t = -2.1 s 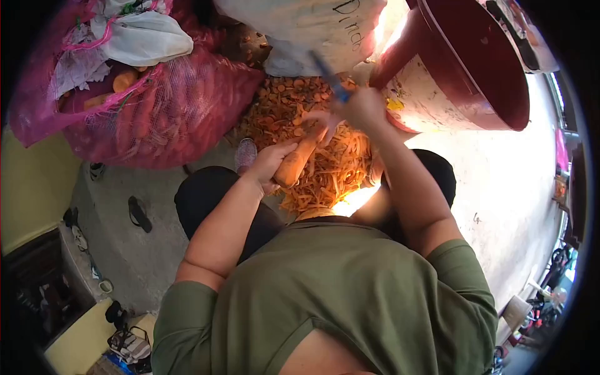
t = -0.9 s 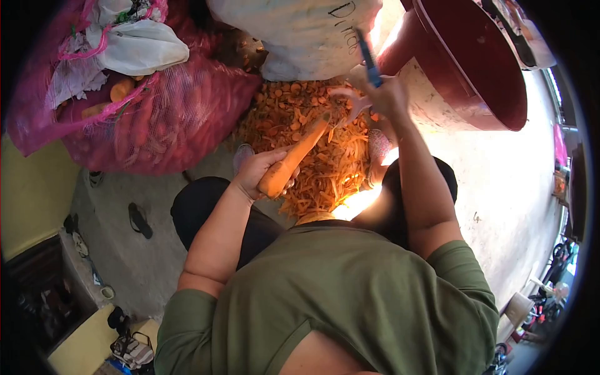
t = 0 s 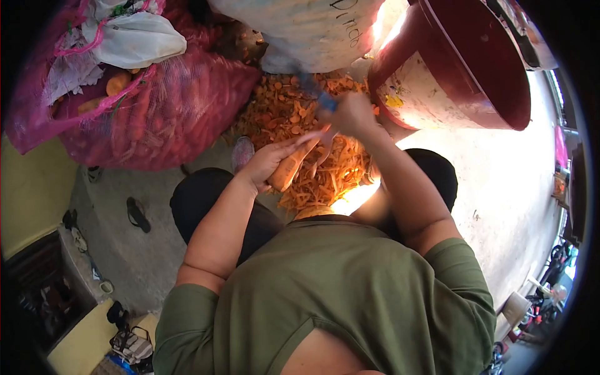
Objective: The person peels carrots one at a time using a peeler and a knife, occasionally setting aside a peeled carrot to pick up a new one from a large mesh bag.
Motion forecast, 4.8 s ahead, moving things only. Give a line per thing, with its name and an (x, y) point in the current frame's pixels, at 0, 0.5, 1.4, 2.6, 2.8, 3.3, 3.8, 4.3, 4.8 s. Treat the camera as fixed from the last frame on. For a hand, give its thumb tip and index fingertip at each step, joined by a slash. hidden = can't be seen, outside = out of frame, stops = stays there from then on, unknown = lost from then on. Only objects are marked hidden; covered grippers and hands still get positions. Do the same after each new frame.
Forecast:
pink peeler: (325, 137) (307, 158) (319, 130) (332, 119) (350, 100) (323, 124) (301, 162) (307, 157) (337, 110)
blue utility knife: (319, 93) (296, 111) (321, 82) (333, 76) (362, 60) (327, 78) (288, 112) (292, 108) (344, 69)
left hand: (294, 143)/(304, 137) (296, 140)/(305, 147) (294, 139)/(307, 148) (284, 138)/(298, 148) (285, 140)/(298, 148) (291, 140)/(304, 146) (296, 140)/(307, 151) (291, 140)/(301, 147) (290, 142)/(304, 144)
right hand: (322, 109)/(339, 111) (304, 129)/(319, 126) (319, 109)/(335, 111) (339, 89)/(354, 97) (351, 80)/(363, 91) (325, 103)/(339, 108) (295, 139)/(313, 134) (301, 133)/(318, 132) (340, 86)/(355, 96)

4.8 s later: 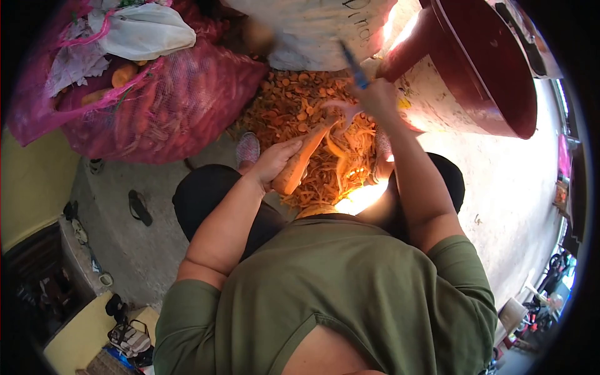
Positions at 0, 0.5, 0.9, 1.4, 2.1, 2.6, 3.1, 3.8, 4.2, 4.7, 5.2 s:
pink peeler: (347, 110) (340, 113) (365, 99) (339, 117) (349, 109) (360, 101) (342, 109) (335, 126) (325, 146) (349, 109) (336, 131)
blue utility knife: (355, 68) (349, 69) (378, 61) (347, 73) (360, 69) (372, 62) (354, 68) (336, 80) (316, 99) (359, 69) (336, 82)
right hand: (350, 86)/(365, 97) (345, 90)/(355, 99) (365, 81)/(376, 93) (341, 94)/(357, 104) (351, 92)/(367, 98) (357, 86)/(371, 94) (347, 89)/(361, 99) (338, 103)/(354, 107) (321, 117)/(338, 121) (348, 93)/(361, 100) (334, 103)/(353, 109)

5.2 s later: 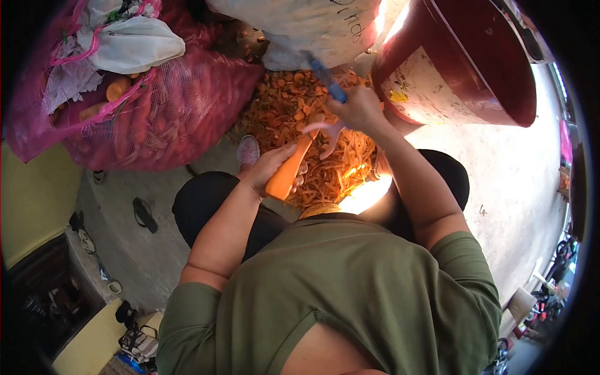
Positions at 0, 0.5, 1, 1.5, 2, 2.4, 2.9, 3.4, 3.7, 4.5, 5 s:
long carrot: (291, 165) (290, 162) (295, 169) (299, 171) (304, 162) (302, 165) (298, 154) (301, 161) (301, 159) (296, 143) (294, 143)
pink peeler: (331, 130) (359, 99) (333, 129) (335, 135) (358, 103) (340, 123) (341, 120) (332, 131) (336, 124) hidden hidden
blue utility knife: (327, 81) (368, 60) (332, 82) (329, 88) (366, 60) (341, 77) (342, 76) (330, 84) (338, 80) (323, 126) (323, 132)
left hand: (294, 144)/(309, 147) (286, 149)/(309, 148) (301, 159)/(312, 149) (309, 168)/(317, 151) (308, 175)/(314, 149) (304, 176)/(311, 147) (305, 159)/(303, 144) (307, 168)/(308, 149) (303, 168)/(304, 147) (301, 145)/(296, 137) (301, 146)/(293, 137)
right hand: (326, 103)/(347, 107) (357, 79)/(372, 91) (329, 102)/(346, 110) (329, 108)/(347, 113) (356, 83)/(373, 95) (344, 94)/(362, 100) (337, 98)/(357, 108) (337, 99)/(357, 106) (336, 99)/(356, 104) (336, 144)/(349, 139) (343, 147)/(348, 146)

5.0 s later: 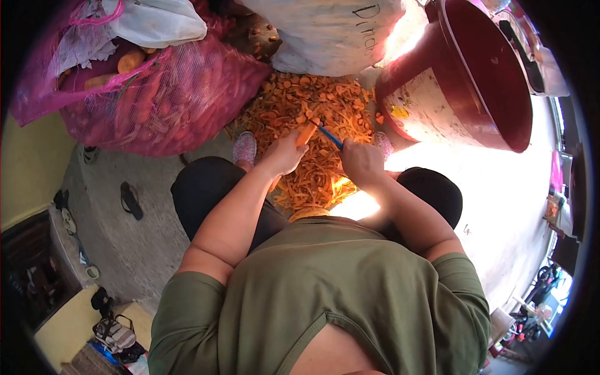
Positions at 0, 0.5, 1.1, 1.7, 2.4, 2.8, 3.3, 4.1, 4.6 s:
long carrot: (299, 143) (290, 147) (287, 137) (282, 132) (308, 136) (308, 151) (300, 133) (300, 152) (295, 136)
pink peeler: hidden (350, 171) (317, 181) (327, 170) (303, 168) (308, 177) hidden hidden hidden
blue utility knife: (329, 136) (339, 130) (318, 137) (329, 127) (312, 127) (319, 139) (328, 141) (344, 137) (321, 140)
left hand: (306, 147)/(299, 137) (306, 133)/(304, 131) (307, 126)/(299, 126) (281, 109)/(282, 110) (299, 127)/(305, 125) (309, 141)/(315, 130) (314, 144)/(309, 133) (311, 167)/(311, 160) (304, 145)/(293, 131)
right hand: (346, 153)/(352, 153) (349, 146)/(356, 146) (322, 147)/(326, 155) (333, 135)/(335, 150) (318, 141)/(315, 145) (325, 156)/(324, 158) (342, 157)/(347, 150) (354, 148)/(357, 146) (335, 155)/(342, 151)

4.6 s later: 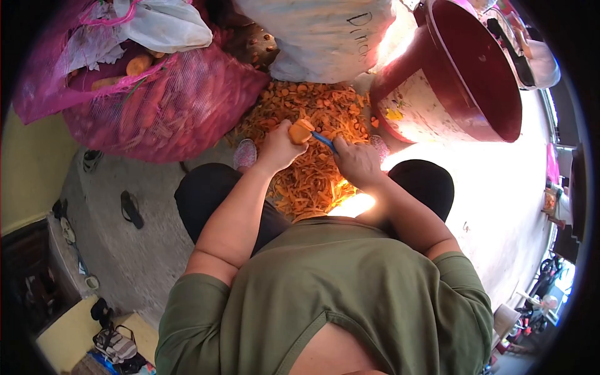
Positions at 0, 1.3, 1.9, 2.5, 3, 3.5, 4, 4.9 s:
long carrot: (297, 137) (305, 166) (304, 162) (304, 160) (305, 160) (307, 159) (305, 158) (287, 161)
pink peeler: hidden (342, 148) (352, 131) (350, 134) (349, 135) (344, 137) (353, 127) (349, 194)
blue utility knife: (322, 140) (371, 101) (390, 96) (389, 92) (386, 95) (379, 95) (393, 93) (363, 131)
left hand: (306, 145)/(295, 133) (318, 170)/(323, 160) (311, 170)/(317, 149) (316, 156)/(318, 149) (315, 162)/(319, 150) (312, 165)/(320, 153) (309, 168)/(318, 150) (297, 139)/(288, 124)
right hand: (336, 153)/(342, 149) (355, 119)/(365, 108) (371, 106)/(383, 108) (372, 101)/(379, 102) (372, 99)/(382, 105) (366, 102)/(378, 106) (373, 98)/(382, 104) (349, 155)/(359, 147)

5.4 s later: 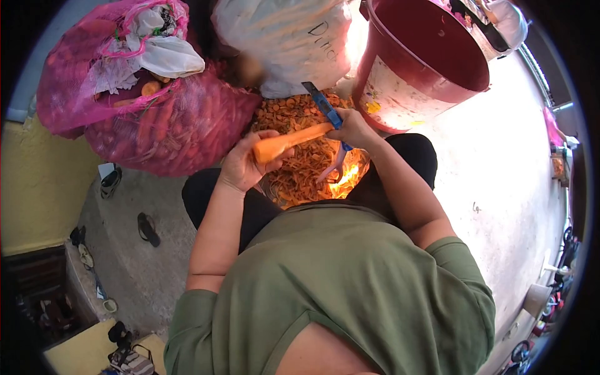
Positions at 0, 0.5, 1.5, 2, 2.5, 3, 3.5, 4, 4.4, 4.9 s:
long carrot: (292, 140) (304, 147) hidden hidden hidden hidden hidden hidden hidden hidden
pink peeler: (336, 166) (321, 150) (316, 123) (301, 121) (309, 120) (321, 126) (304, 160) (322, 132) (316, 146) (315, 146)
blue utility knife: (327, 111) (340, 91) (343, 104) (324, 98) (328, 100) (337, 100) (304, 118) (334, 99) (320, 106) (317, 103)
short thick carrot: (151, 89) (151, 89) (151, 89) (171, 99) (202, 116) (282, 164) (289, 172) (289, 170) (288, 169) (291, 173)
left hand: (255, 134)/(277, 131) (298, 173)/(300, 157) (309, 117)/(300, 112) (156, 74)/(142, 72) (192, 107)/(195, 106) (277, 147)/(289, 153) (287, 150)/(298, 155) (286, 152)/(296, 160) (286, 152)/(297, 158) (290, 157)/(301, 162)
right hand: (327, 135)/(331, 124) (333, 106)/(341, 103) (332, 117)/(333, 113) (313, 114)/(320, 113) (315, 116)/(323, 116) (327, 122)/(338, 120) (305, 137)/(319, 138) (322, 121)/(335, 124) (317, 123)/(333, 127) (315, 123)/(328, 126)

